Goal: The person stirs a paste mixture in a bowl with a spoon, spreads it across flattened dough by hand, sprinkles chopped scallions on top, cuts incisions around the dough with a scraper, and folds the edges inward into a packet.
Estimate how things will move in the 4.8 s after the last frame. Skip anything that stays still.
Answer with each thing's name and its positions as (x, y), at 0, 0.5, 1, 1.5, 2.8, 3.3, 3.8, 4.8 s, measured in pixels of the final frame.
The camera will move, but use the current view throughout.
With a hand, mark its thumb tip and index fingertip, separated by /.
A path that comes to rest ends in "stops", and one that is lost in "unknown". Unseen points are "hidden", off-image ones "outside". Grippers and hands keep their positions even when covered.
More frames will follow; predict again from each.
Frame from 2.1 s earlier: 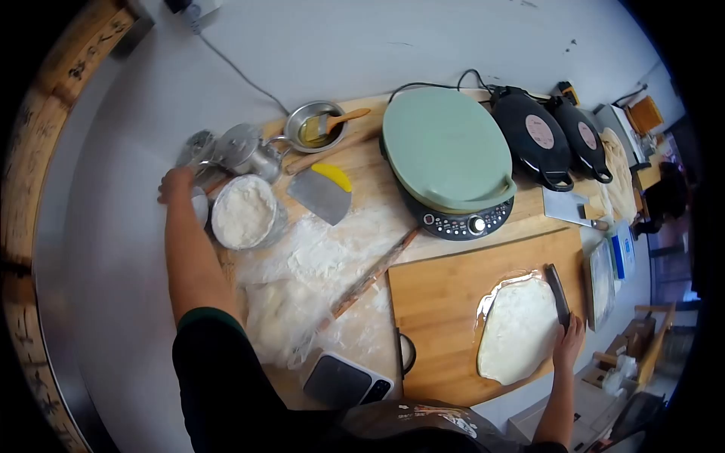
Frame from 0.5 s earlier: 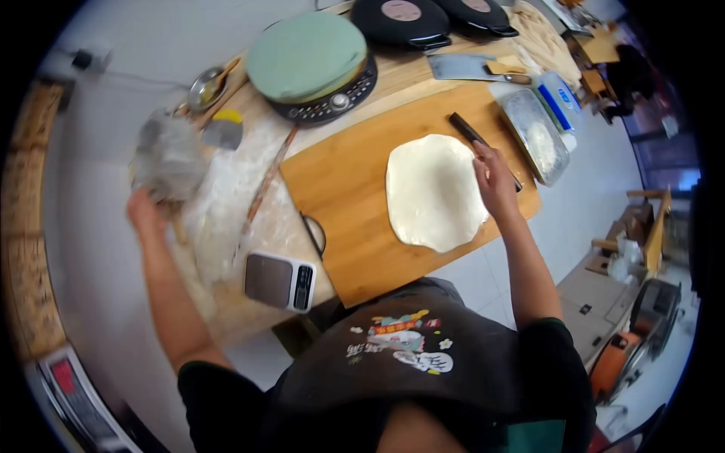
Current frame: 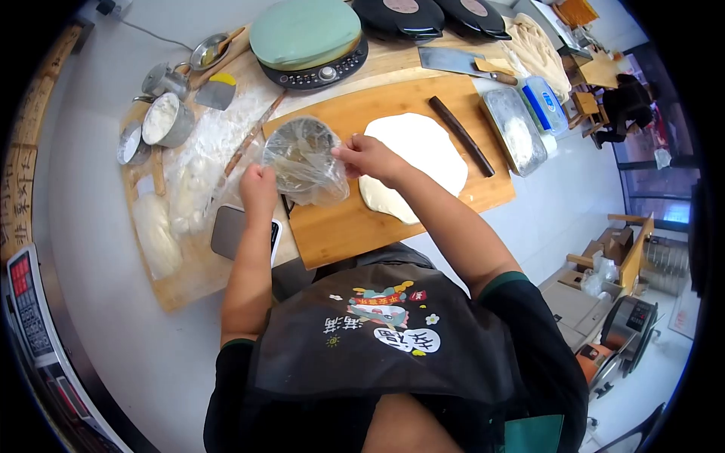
metal bowl of paste: (302, 155) (318, 156) (306, 154) (305, 158) (308, 169) (312, 175) (309, 176) (316, 177)
clear plastic cover: (309, 165) (280, 166) (274, 199) (314, 186) (304, 192) (302, 197) (289, 234) (314, 222)
metal spoon: hidden hidden hidden (316, 155) hidden (321, 169) (315, 177) (322, 189)
left hand: (267, 169)/(265, 178) (278, 178)/(277, 180) (245, 200)/(240, 184) (290, 175)/(279, 158) (284, 176)/(279, 169) (289, 179)/(274, 176) (275, 215)/(276, 206) (290, 187)/(288, 192)
right hand: (334, 150)/(341, 157) (271, 155)/(278, 162) (302, 178)/(303, 167) (337, 169)/(342, 165) (333, 159)/(332, 152) (345, 168)/(343, 166) (345, 180)/(336, 174) (355, 191)/(348, 185)

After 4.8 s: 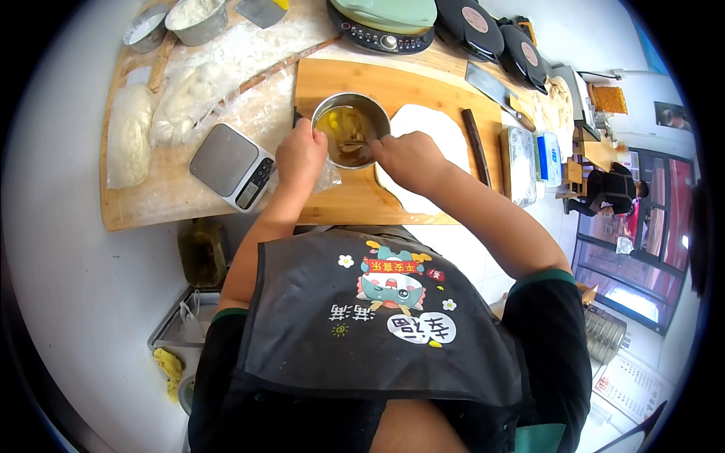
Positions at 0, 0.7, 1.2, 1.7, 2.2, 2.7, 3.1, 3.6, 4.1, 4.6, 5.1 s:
metal spoon: (356, 144) (333, 127) (371, 116) (353, 143) (354, 150) (353, 115) (372, 115) (366, 132) (355, 144) (364, 133) (364, 109)
left hand: (316, 130)/(310, 134) (317, 131)/(310, 135) (321, 127)/(315, 130) (324, 125)/(317, 128) (325, 126)/(317, 128) (324, 120)/(318, 123) stops
right hand: (391, 159)/(384, 151) (357, 142)/(355, 134) (391, 139)/(393, 134) (379, 155)/(377, 155) (381, 160)/(376, 157) (374, 126)/(371, 122) (395, 126)/(396, 124) (390, 150)/(389, 153) (361, 145)/(366, 147) (387, 143)/(386, 140) (378, 123)/(383, 118)

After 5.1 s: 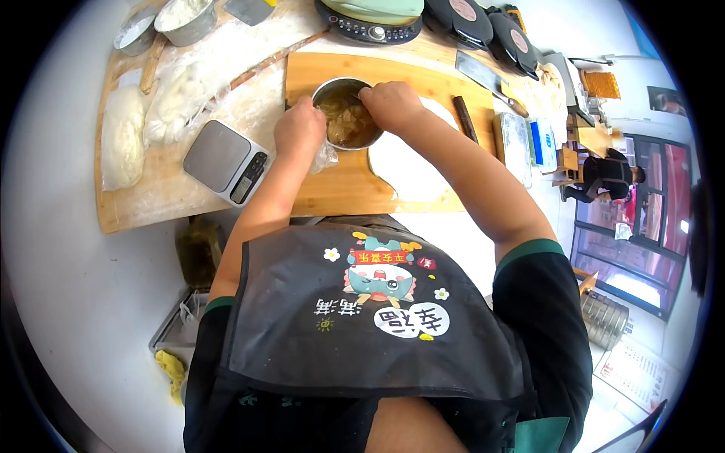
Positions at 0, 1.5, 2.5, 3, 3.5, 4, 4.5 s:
clear plastic cover: (325, 157) (328, 157) (325, 157) (318, 160) (311, 163) (323, 159) (326, 158)
metal spoon: (355, 99) (362, 129) (355, 143) (360, 132) (364, 121) (369, 109) (348, 122)
right hand: (369, 111)/(373, 107) (383, 136)/(382, 133) (384, 138)/(381, 139) (363, 128)/(364, 123) (342, 128)/(344, 121) (387, 124)/(388, 123) (367, 134)/(366, 137)

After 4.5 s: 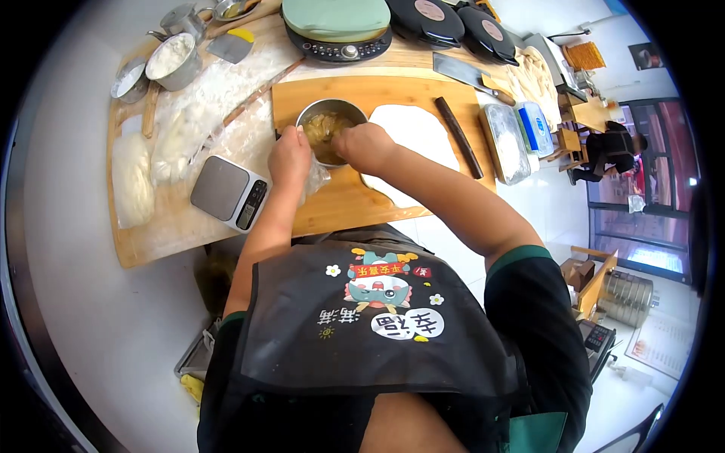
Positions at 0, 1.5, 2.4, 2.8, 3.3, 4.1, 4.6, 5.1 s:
metal spoon: (332, 142) (338, 155) (341, 138) (332, 153) (324, 146) (337, 157) (333, 123) (340, 135)
right hand: (351, 150)/(350, 153) (362, 151)/(360, 153) (360, 141)/(360, 143) (356, 146)/(356, 147) (342, 139)/(340, 139) (357, 152)/(356, 156) (355, 121)/(353, 117) (358, 142)/(355, 140)

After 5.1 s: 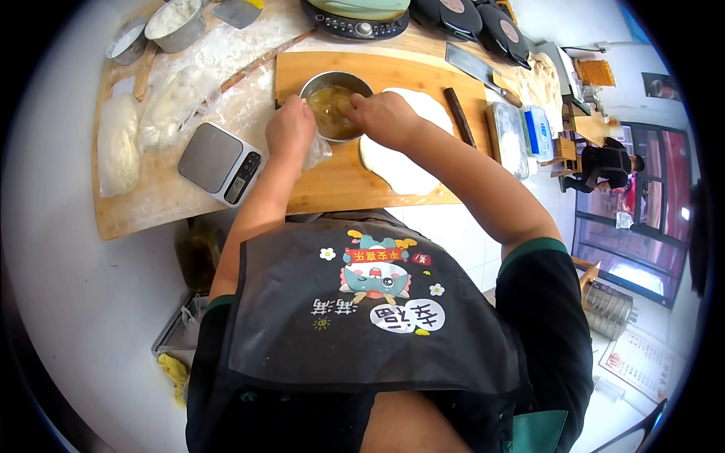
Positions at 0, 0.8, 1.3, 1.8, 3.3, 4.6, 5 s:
metal spoon: (347, 112) (350, 117) (329, 124) (342, 83) hidden (346, 120) (359, 98)
right hand: (365, 121)/(362, 119) (368, 118)/(366, 117) (350, 124)/(348, 122) (363, 91)/(358, 88) (346, 136)/(347, 127) (365, 119)/(368, 118) (376, 111)/(373, 112)

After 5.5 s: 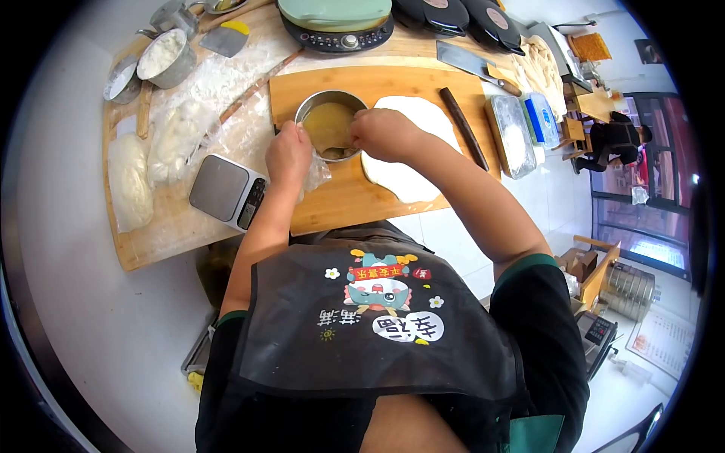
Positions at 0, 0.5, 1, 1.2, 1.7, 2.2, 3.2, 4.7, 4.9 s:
metal spoon: (339, 151) (331, 112) (343, 146) (337, 148) (341, 139) (322, 130) (347, 140) (349, 132) (343, 145)
right hand: (357, 142)/(359, 142) (349, 109)/(350, 106) (358, 143)/(359, 144) (350, 145)/(351, 143) (365, 132)/(366, 132) (349, 129)/(344, 126) (368, 138)/(362, 136) (368, 130)/(367, 128) (356, 145)/(357, 141)

